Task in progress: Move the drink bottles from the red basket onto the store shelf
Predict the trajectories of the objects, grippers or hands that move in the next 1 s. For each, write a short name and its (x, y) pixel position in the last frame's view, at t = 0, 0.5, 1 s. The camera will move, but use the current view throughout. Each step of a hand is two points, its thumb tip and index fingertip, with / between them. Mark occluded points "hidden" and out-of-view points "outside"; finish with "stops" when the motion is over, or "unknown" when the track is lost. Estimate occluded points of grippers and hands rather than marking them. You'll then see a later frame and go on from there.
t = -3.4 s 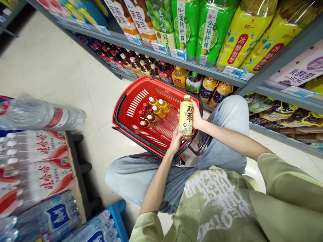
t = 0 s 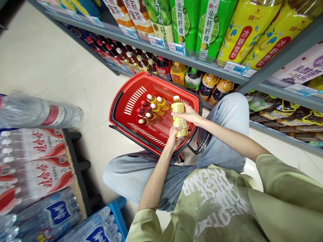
right hand: (172, 115)/(177, 107) (172, 114)/(176, 108) (176, 109)/(179, 104)

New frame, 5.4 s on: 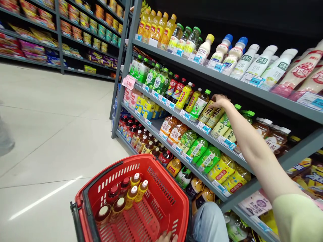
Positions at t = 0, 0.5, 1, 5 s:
yellow-label tea bottle: (103, 216) (103, 216) (103, 216) (169, 221)
right hand: (208, 107)/(212, 99) (210, 110)/(216, 97) outside unknown

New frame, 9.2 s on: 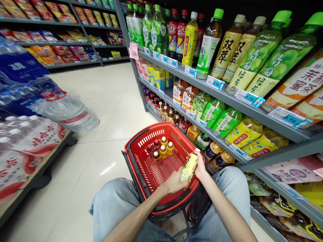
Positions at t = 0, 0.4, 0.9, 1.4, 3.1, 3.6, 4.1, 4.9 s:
left hand: (189, 180)/(186, 171) (189, 181)/(187, 172) (189, 180)/(186, 171) (189, 179)/(190, 171) (193, 181)/(194, 173) (193, 178)/(195, 176) (194, 182)/(192, 168) (194, 182)/(193, 163)

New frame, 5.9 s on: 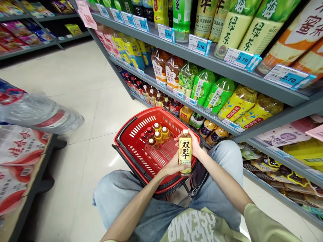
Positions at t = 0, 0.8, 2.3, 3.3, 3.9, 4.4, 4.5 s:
left hand: (189, 166)/(186, 143) (188, 159)/(187, 145) (188, 162)/(186, 152) (189, 159)/(181, 150) (186, 160)/(182, 150) (187, 163)/(188, 156) (187, 162)/(188, 156)

